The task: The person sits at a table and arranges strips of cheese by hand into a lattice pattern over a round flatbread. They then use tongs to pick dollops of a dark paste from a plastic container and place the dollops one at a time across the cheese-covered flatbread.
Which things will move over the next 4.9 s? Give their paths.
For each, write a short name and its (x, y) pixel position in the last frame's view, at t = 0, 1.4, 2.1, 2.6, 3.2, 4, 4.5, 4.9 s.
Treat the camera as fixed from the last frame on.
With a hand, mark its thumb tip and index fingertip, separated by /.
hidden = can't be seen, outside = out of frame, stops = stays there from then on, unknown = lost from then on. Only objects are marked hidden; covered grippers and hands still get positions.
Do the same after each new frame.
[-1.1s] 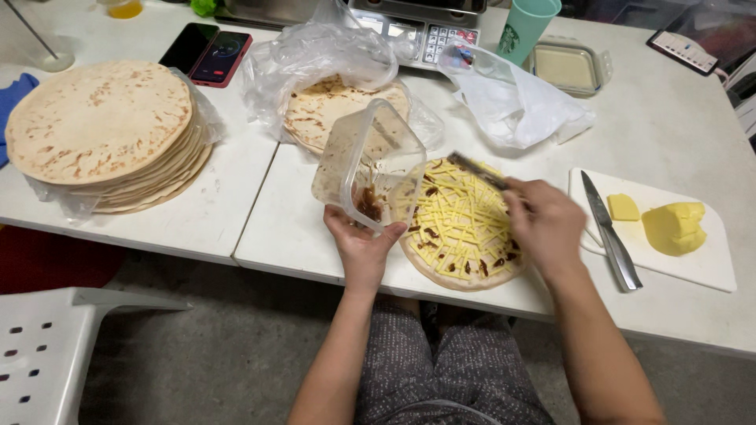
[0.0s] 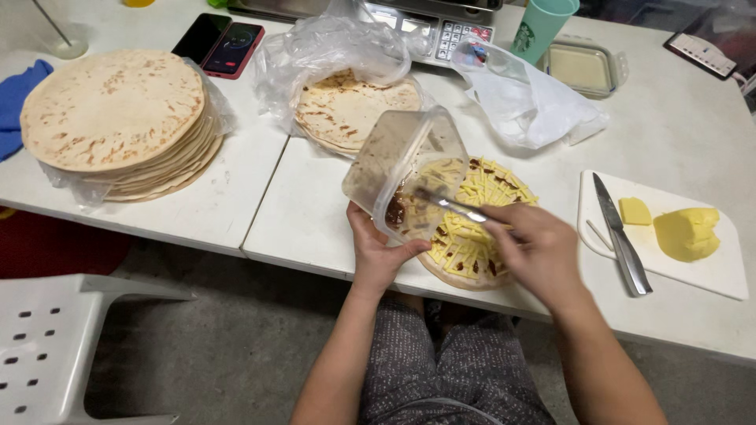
metal tongs: (463, 210) (455, 214) (462, 206) (476, 199) (491, 192) (503, 187) (482, 194) (489, 189)
right hand: (488, 223)/(485, 210) (477, 230)/(476, 216) (488, 220)/(485, 208) (498, 213)/(500, 204) (514, 210)/(517, 199) (521, 202)/(519, 194) (512, 209)/(511, 195) (517, 205)/(518, 196)

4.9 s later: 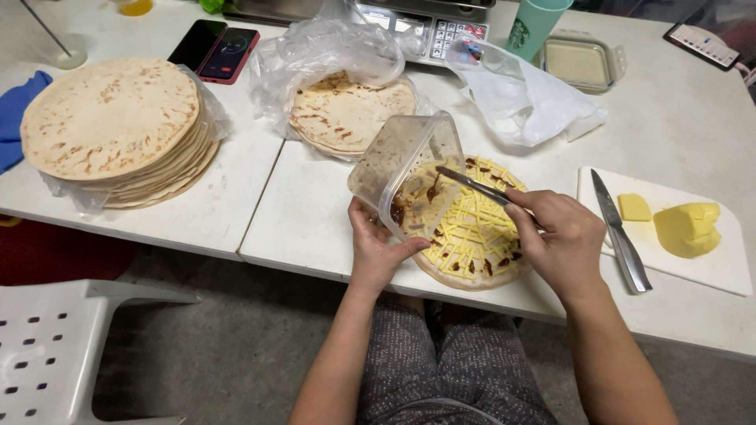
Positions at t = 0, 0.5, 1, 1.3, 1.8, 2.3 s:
clear plastic container of dark paste: (406, 176) (387, 166) (383, 164) (383, 163) (405, 174) (408, 175)
metal tongs: (482, 189) (513, 177) (516, 183) (526, 173) (473, 205) (487, 198)
left hand: (428, 241)/(369, 189) (415, 226)/(356, 191) (412, 222)/(353, 189) (413, 222)/(352, 188) (428, 239)/(367, 189) (432, 238)/(370, 189)
right hand: (510, 205)/(511, 195) (543, 195)/(544, 183) (534, 198)/(539, 188) (544, 193)/(549, 179) (500, 221)/(502, 207) (512, 213)/(512, 207)

